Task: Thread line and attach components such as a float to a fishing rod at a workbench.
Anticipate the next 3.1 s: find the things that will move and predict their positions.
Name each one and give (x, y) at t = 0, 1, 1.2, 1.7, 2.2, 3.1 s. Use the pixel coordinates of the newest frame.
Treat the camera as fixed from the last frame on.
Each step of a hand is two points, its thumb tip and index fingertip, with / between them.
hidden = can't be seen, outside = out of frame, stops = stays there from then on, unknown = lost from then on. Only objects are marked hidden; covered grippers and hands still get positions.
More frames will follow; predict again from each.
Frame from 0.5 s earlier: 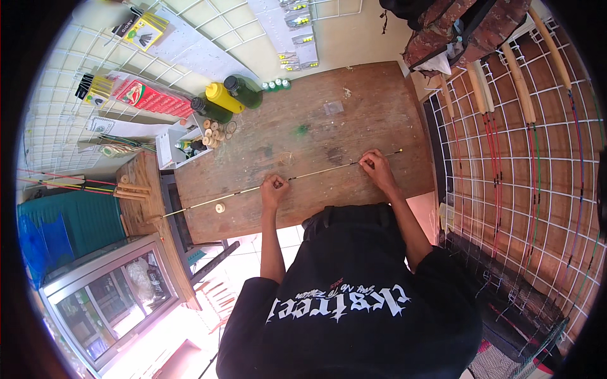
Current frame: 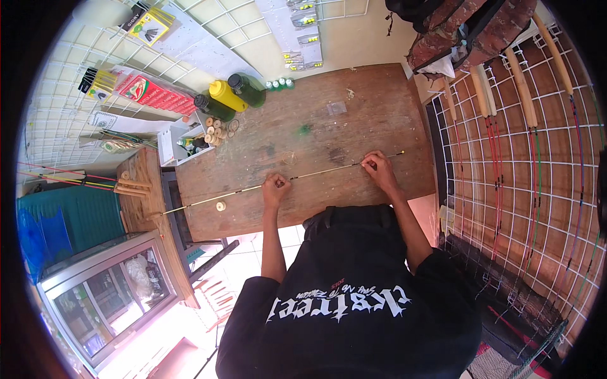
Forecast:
left hand: (286, 182)/(282, 183) (288, 183)/(283, 183) (292, 175)/(285, 170) (348, 160)/(349, 156) (347, 163)/(348, 158) (343, 159)/(346, 155)

